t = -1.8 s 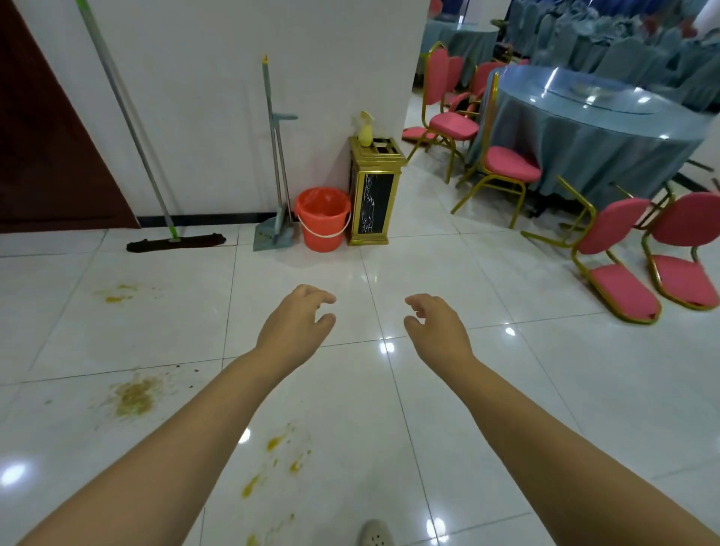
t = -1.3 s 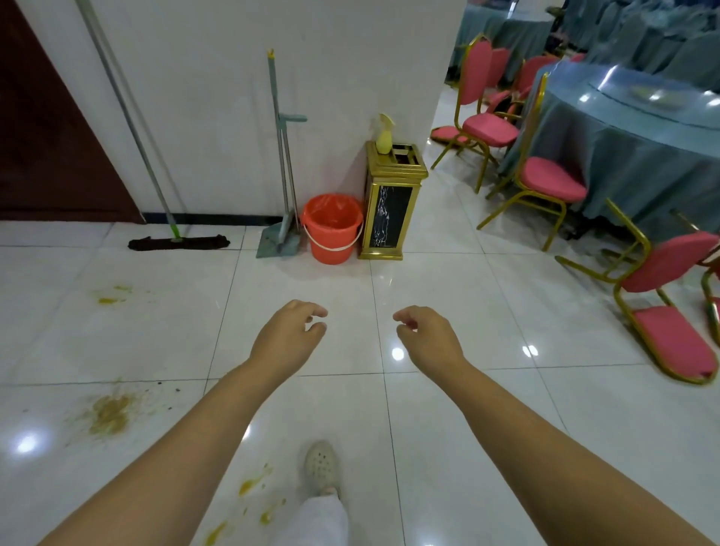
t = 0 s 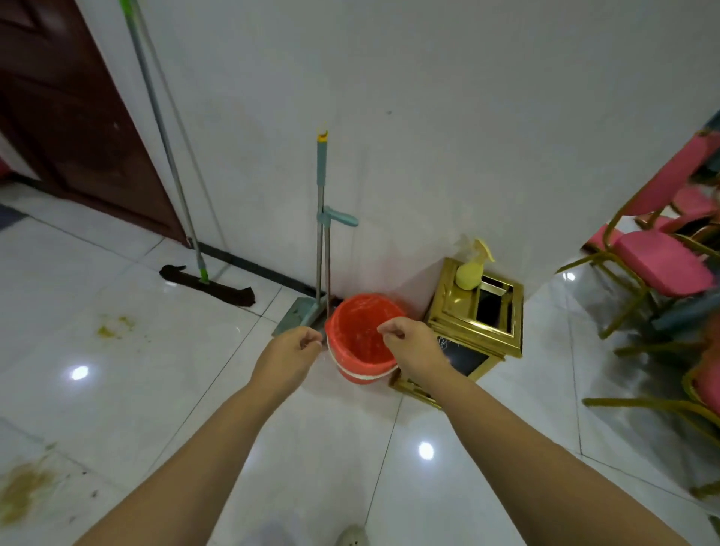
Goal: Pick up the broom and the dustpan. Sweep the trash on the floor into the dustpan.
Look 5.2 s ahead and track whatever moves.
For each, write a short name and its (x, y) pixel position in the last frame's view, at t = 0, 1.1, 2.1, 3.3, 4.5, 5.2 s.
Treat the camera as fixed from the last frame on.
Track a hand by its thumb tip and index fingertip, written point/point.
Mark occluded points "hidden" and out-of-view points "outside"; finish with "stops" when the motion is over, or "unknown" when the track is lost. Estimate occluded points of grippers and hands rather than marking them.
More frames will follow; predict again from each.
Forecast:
teal broom with yellow-tipped handle: (319, 236) (319, 236) (275, 259) (110, 352) outside outside
teal long-handled dustpan: (304, 315) (304, 315) (318, 240) (48, 378) outside outside
left hand: (319, 340)/(325, 338) (344, 209)/(344, 215) (301, 223)/(306, 226) (67, 329)/(102, 336) outside outside
right hand: (387, 333)/(375, 329) (374, 200)/(370, 201) (334, 196)/(327, 196) (20, 289)/(57, 302) outside outside

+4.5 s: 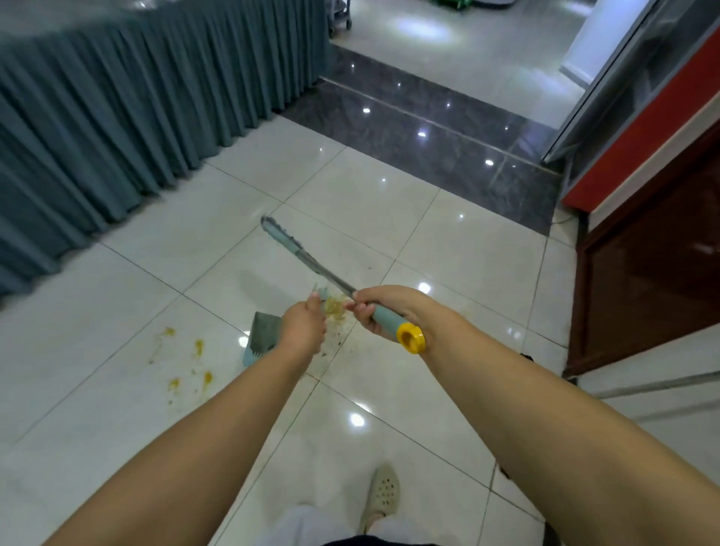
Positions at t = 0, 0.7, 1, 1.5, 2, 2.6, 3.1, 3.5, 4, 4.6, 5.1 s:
teal broom with yellow-tipped handle: (333, 279) (359, 310) (313, 353) (256, 410) (228, 416) (344, 309) (391, 267) (393, 322) (421, 370) (439, 363) (444, 352)
teal long-handled dustpan: (266, 337) (278, 325) (199, 368) (107, 430) (78, 433) (248, 346) (323, 308) (324, 335) (344, 403) (365, 401) (372, 357)
left hand: (314, 290)/(327, 318) (236, 298)/(265, 312) (173, 340)/(210, 351) (81, 395)/(127, 397) (59, 416)/(102, 414) (223, 330)/(252, 336) (295, 308)/(319, 313) (295, 332)/(319, 337) (304, 392)/(332, 397) (330, 389)/(353, 398) (343, 339)/(361, 353)
right hand: (353, 301)/(351, 304) (374, 307)/(364, 306) (329, 342)/(323, 342) (274, 400)/(272, 396) (248, 409)/(248, 408) (357, 298)/(357, 297) (404, 257)/(406, 257) (402, 310)/(410, 311) (434, 349)/(438, 354) (462, 356)/(464, 356) (461, 344)/(467, 344)

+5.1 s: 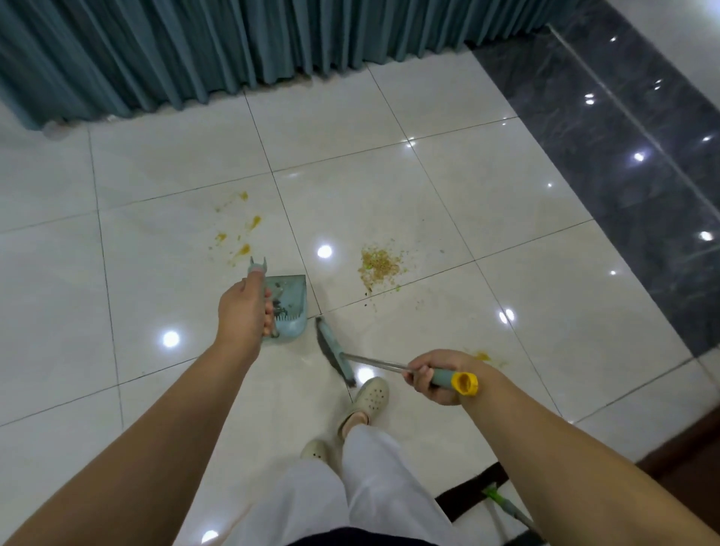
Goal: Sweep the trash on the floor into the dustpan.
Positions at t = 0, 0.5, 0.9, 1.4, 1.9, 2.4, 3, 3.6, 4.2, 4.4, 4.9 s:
teal broom with yellow-tipped handle: (380, 364) (432, 264) (446, 223) (458, 216) (442, 214) (411, 237) (407, 184) (428, 163) (507, 227) (515, 217) (497, 184)
teal long-handled dustpan: (281, 305) (349, 227) (375, 194) (388, 180) (359, 149) (349, 121) (350, 110) (389, 97) (457, 108) (469, 108) (479, 102)
pile of yellow crumbs: (379, 266) (379, 266) (379, 266) (399, 238) (388, 229) (388, 229) (388, 229) (392, 219) (387, 255) stops
left hand: (261, 265)/(272, 293) (331, 191)/(339, 219) (355, 168)/(363, 192) (376, 148)/(380, 174) (359, 104)/(355, 133) (361, 89)/(353, 112) (357, 87)/(347, 104) (396, 77)/(389, 93) (460, 91)/(454, 107) (469, 92)/(463, 107) (479, 83)/(473, 102)
right hand: (408, 371)/(408, 376) (454, 270)/(457, 272) (462, 229)/(465, 229) (477, 229)/(479, 227) (456, 232)/(457, 227) (421, 242)/(416, 239) (406, 187)/(412, 176) (434, 174)/(436, 168) (519, 234)/(520, 231) (520, 227)/(527, 219) (502, 195)/(504, 190)

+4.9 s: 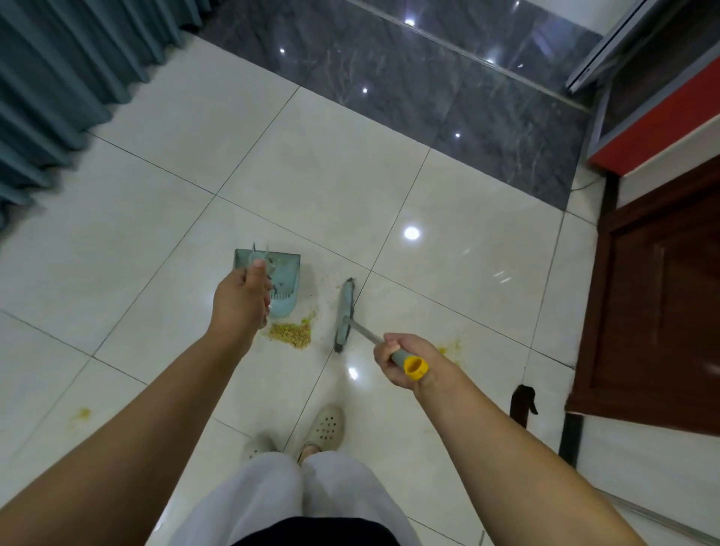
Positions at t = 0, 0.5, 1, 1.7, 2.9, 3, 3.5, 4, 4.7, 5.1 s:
teal broom with yellow-tipped handle: (368, 334) (412, 310) (364, 284) (355, 241) (391, 184) (377, 198) (318, 264) (365, 205) (387, 108) (331, 129)
teal long-handled dustpan: (274, 280) (269, 277) (233, 249) (219, 174) (287, 161) (275, 173) (223, 265) (247, 239) (277, 123) (247, 124)
left hand: (255, 257)/(268, 287) (248, 251)/(262, 281) (213, 222)/(227, 250) (212, 151)/(220, 176) (258, 150)/(281, 173) (244, 166)/(270, 186) (182, 249)/(213, 268) (204, 208)/(233, 230) (243, 122)/(271, 137) (225, 122)/(254, 133)
right hand: (383, 342)/(382, 341) (421, 316)/(420, 317) (368, 288)/(365, 286) (370, 250)/(366, 252) (396, 191)/(392, 192) (382, 205)/(378, 206) (336, 268)/(341, 267) (377, 213)/(376, 209) (387, 109)/(389, 104) (335, 145)/(335, 142)

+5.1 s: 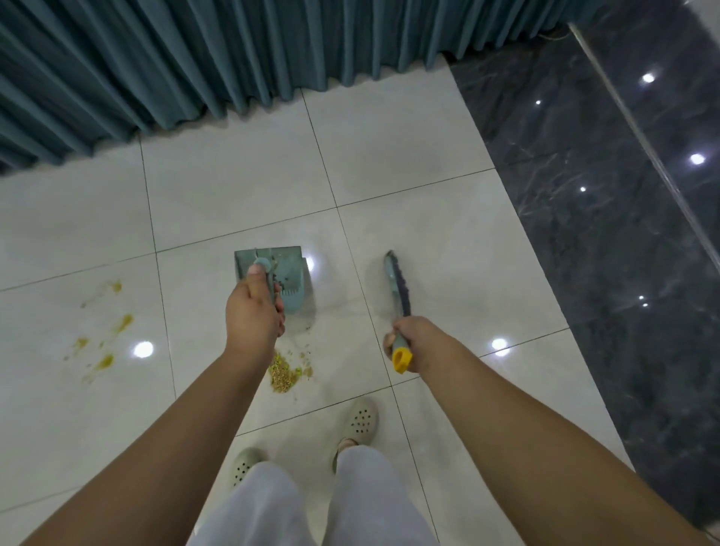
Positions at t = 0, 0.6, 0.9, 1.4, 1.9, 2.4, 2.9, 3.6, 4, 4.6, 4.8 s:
teal broom with yellow-tipped handle: (399, 312) (363, 287) (351, 290) (254, 359) (146, 470) (153, 415) (146, 394) (182, 440) (158, 465) outside outside
teal long-handled dustpan: (277, 277) (210, 280) (163, 299) (43, 354) outside outside outside outside outside outside outside
pile of yellow crumbs: (285, 373) (285, 373) (285, 373) (285, 373) (165, 438) (166, 427) (166, 427) (166, 440) (149, 443) (110, 497) (271, 385)
left hand: (251, 264)/(277, 290) (215, 272)/(233, 298) (163, 282)/(185, 306) (52, 337)/(81, 362) outside outside outside outside outside outside outside
right hand: (389, 329)/(389, 330) (367, 301)/(366, 303) (354, 298)/(355, 302) (261, 376)/(261, 383) (170, 485)/(164, 500) (173, 433)/(166, 445) (165, 415)/(178, 416) (207, 460)/(225, 453) (187, 505)/(187, 514) outside outside

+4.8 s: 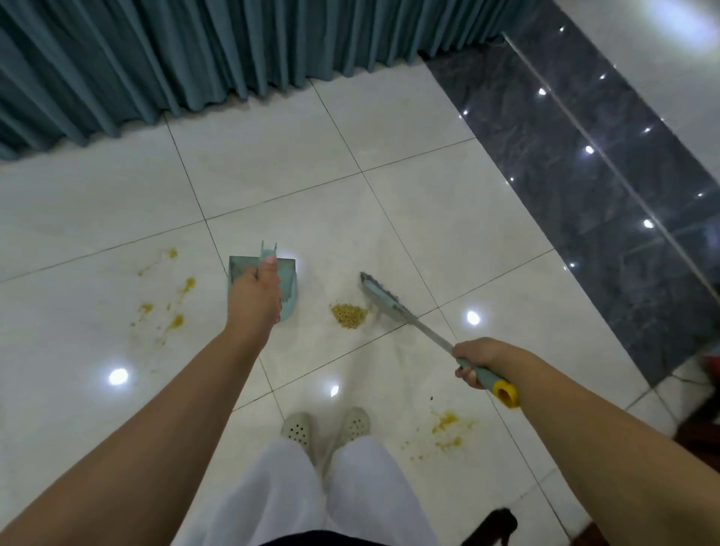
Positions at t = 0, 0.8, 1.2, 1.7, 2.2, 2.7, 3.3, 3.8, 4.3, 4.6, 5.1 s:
teal broom with yellow-tipped handle: (430, 333) (424, 337) (433, 335) (385, 325) (391, 314) (366, 330) (324, 356) (331, 330) (329, 343) (341, 367) (367, 370)
teal long-handled dustpan: (264, 281) (334, 317) (332, 323) (294, 322) (270, 322) (267, 321) (267, 334) (255, 335) (242, 340) (247, 350) (255, 369)
pile of yellow crumbs: (349, 315) (349, 315) (349, 315) (349, 315) (349, 315) (349, 315) (323, 323) (292, 332) (283, 335) (286, 336) (289, 345)
left hand: (269, 252)/(279, 282) (316, 284)/(326, 315) (306, 291)/(313, 321) (270, 287)/(270, 321) (253, 295)/(237, 325) (250, 294)/(232, 320) (255, 299)/(237, 326) (229, 316)/(210, 344) (210, 312)/(195, 345) (215, 317)/(200, 350) (230, 332)/(209, 364)
right hand: (454, 355)/(458, 364) (436, 350)/(437, 352) (444, 344)/(443, 346) (400, 335)/(400, 337) (401, 327)/(399, 332) (377, 343)/(374, 345) (343, 380)/(341, 384) (350, 348)/(350, 354) (343, 372)/(347, 377) (357, 403)/(361, 409) (382, 393)/(383, 402)

